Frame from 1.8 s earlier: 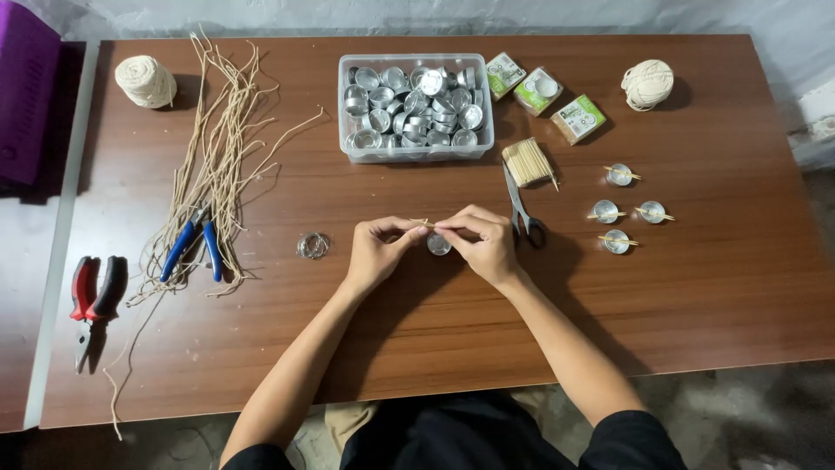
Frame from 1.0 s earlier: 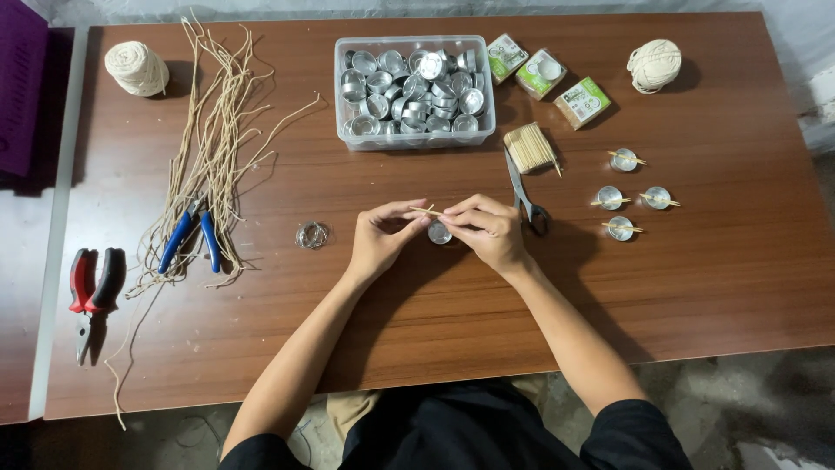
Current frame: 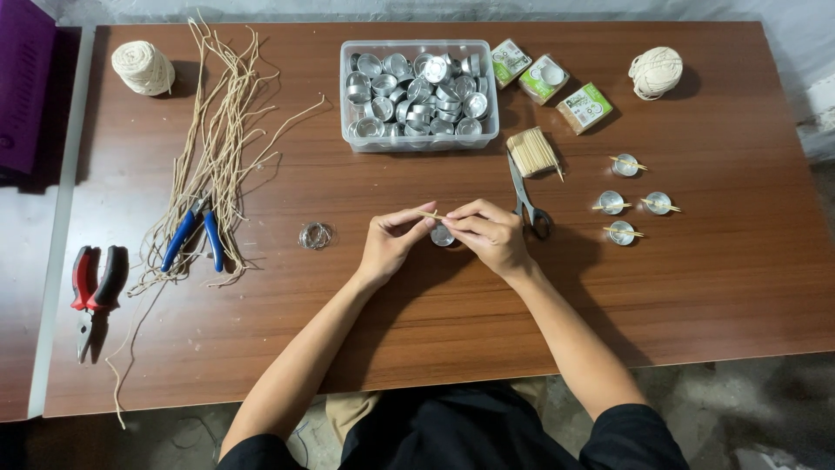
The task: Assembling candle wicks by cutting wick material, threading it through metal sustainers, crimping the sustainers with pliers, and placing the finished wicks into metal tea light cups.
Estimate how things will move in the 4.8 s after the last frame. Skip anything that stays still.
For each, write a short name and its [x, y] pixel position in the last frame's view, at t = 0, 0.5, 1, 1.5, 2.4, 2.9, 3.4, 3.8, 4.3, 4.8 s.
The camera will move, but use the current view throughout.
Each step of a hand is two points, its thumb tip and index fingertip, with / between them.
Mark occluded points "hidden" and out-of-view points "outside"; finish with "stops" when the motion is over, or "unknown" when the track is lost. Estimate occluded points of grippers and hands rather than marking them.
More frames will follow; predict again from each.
right hand: [444, 220]/[445, 228] [445, 223]/[448, 230] [446, 229]/[447, 235] [449, 227]/[452, 231] [446, 220]/[448, 220] [447, 215]/[444, 215] [443, 214]/[441, 210] stops

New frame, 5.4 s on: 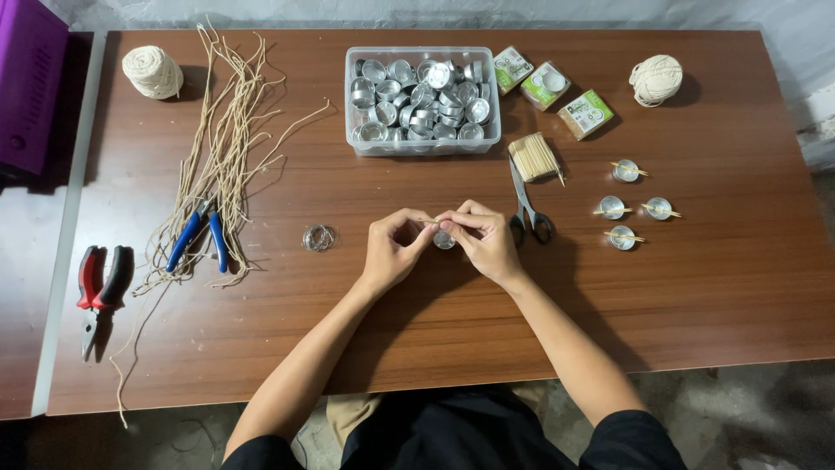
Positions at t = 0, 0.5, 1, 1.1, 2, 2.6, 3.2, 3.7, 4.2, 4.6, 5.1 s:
pair of wooden toothpicks: [436, 221] [436, 222] [437, 222] [437, 223] [437, 224] [413, 205] stops
small coil of metal wire: [318, 238] [318, 238] [318, 238] [318, 238] [318, 238] [318, 238] [318, 238] [318, 238] [318, 221] [403, 228] [407, 231]
left hand: [437, 227]/[436, 222] [430, 222]/[426, 223] [431, 225]/[427, 223] [433, 225]/[430, 223] [435, 225]/[432, 222] [402, 208]/[398, 206] [403, 215]/[399, 203] [301, 228]/[295, 213] [321, 224]/[311, 206] [402, 230]/[389, 210] [408, 236]/[399, 217]
right hand: [440, 222]/[435, 214] [445, 220]/[439, 214] [445, 224]/[440, 216] [441, 227]/[439, 218] [441, 221]/[438, 217] [459, 205]/[464, 186] [470, 200]/[477, 185] [479, 199]/[480, 185] [460, 207]/[456, 194] [420, 235]/[415, 223] [427, 231]/[424, 232]

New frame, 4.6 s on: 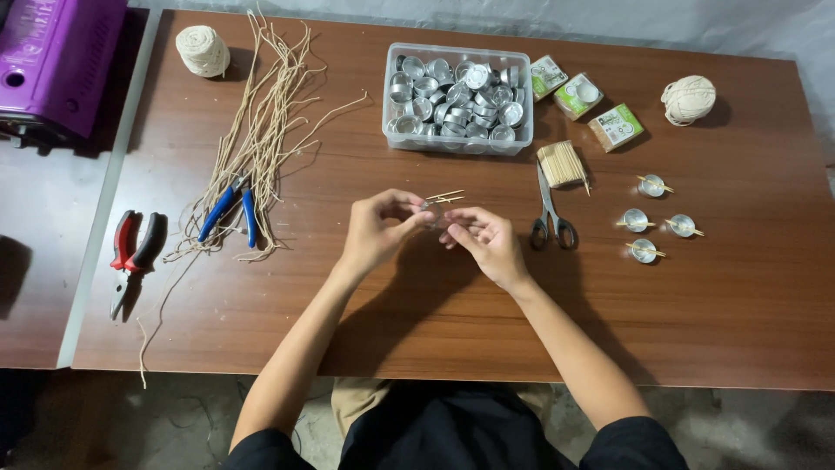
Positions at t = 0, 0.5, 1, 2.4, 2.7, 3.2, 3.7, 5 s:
small coil of metal wire: [434, 218] [436, 222] [439, 227] [442, 229] [435, 225] [416, 222] [416, 234] [418, 227]
left hand: [433, 220]/[423, 200] [439, 226]/[431, 207] [441, 243]/[433, 208] [441, 231]/[439, 213] [437, 221]/[430, 207] [411, 218]/[418, 217] [418, 223]/[425, 227] [421, 219]/[421, 218]
right hand: [450, 226]/[446, 215] [456, 224]/[453, 225] [458, 221]/[456, 224] [464, 220]/[457, 217] [457, 227]/[451, 219] [454, 233]/[448, 230] [461, 231]/[457, 227] [478, 224]/[480, 202]

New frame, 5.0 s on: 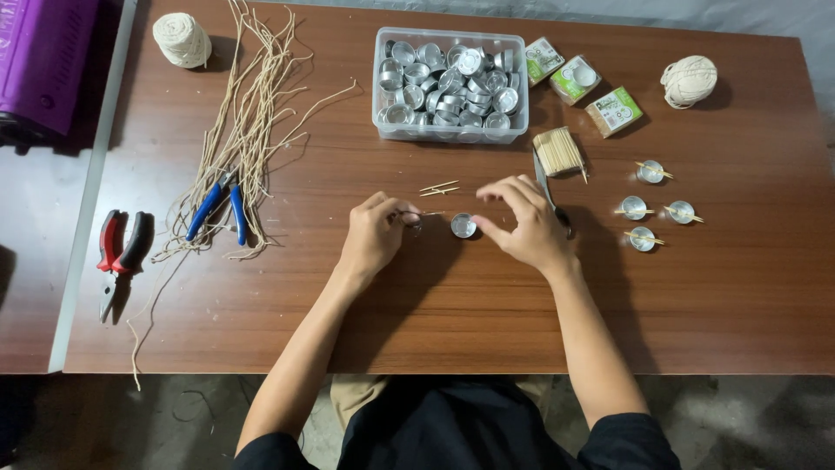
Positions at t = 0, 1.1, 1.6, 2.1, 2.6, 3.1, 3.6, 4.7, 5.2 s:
small coil of metal wire: [411, 221] [422, 226] [437, 226] [433, 225] [360, 226] [348, 237] stops
blue-handled wire cutters: [221, 204] [221, 204] [221, 204] [221, 204] [221, 204] [221, 204] [221, 204] [222, 195] [431, 238]
left hand: [414, 212]/[413, 212] [425, 215]/[422, 210] [439, 222]/[435, 208] [430, 219]/[431, 217] [349, 223]/[356, 223] [328, 220]/[328, 217] [213, 217]/[184, 207] [226, 188]/[223, 178] [422, 245]/[417, 235]
right hand: [472, 217]/[474, 194] [452, 217]/[453, 209] [442, 223]/[439, 221] [439, 229]/[439, 220] [440, 240]/[439, 223] [443, 238]/[441, 224] [437, 242]/[434, 231] [439, 239]/[435, 231] [440, 250]/[417, 227]

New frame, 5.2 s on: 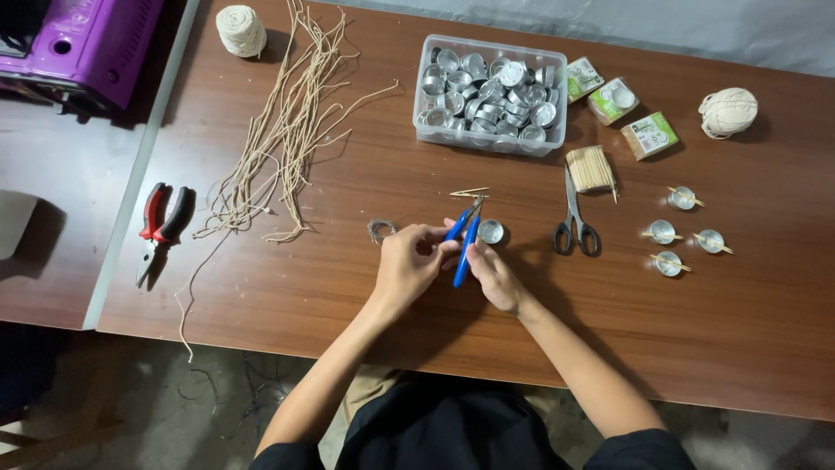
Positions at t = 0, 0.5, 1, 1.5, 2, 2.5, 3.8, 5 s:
small coil of metal wire: [382, 231] [384, 231] [378, 214] [383, 191] [418, 209] [422, 212] [423, 212] [432, 213]
left hand: [452, 244]/[449, 234] [398, 243]/[389, 209] [392, 211]/[388, 197] [394, 187]/[391, 181] [439, 207]/[439, 201] [443, 205]/[444, 201] [437, 209]/[439, 206] [444, 215]/[446, 216]
right hand: [471, 250]/[448, 226] [488, 228]/[445, 221] [477, 238]/[437, 234] [470, 246]/[440, 237] [457, 255]/[449, 233] [459, 253]/[448, 237] [458, 253]/[445, 244] [470, 237]/[462, 260]

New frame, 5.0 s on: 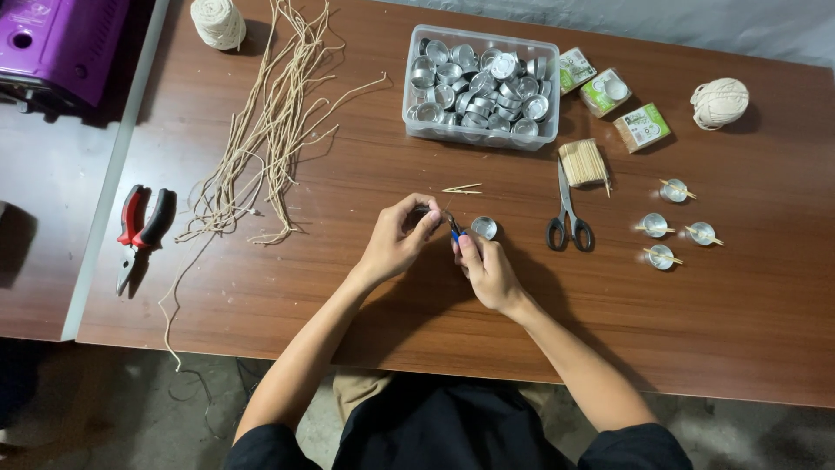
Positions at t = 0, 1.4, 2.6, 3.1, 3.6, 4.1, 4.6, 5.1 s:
left hand: [436, 213]/[439, 214] [433, 212]/[437, 215] [432, 210]/[438, 214] [432, 209]/[437, 210] [445, 226]/[433, 190] [412, 205]/[436, 187] [448, 237]/[427, 185] [441, 226]/[423, 188]

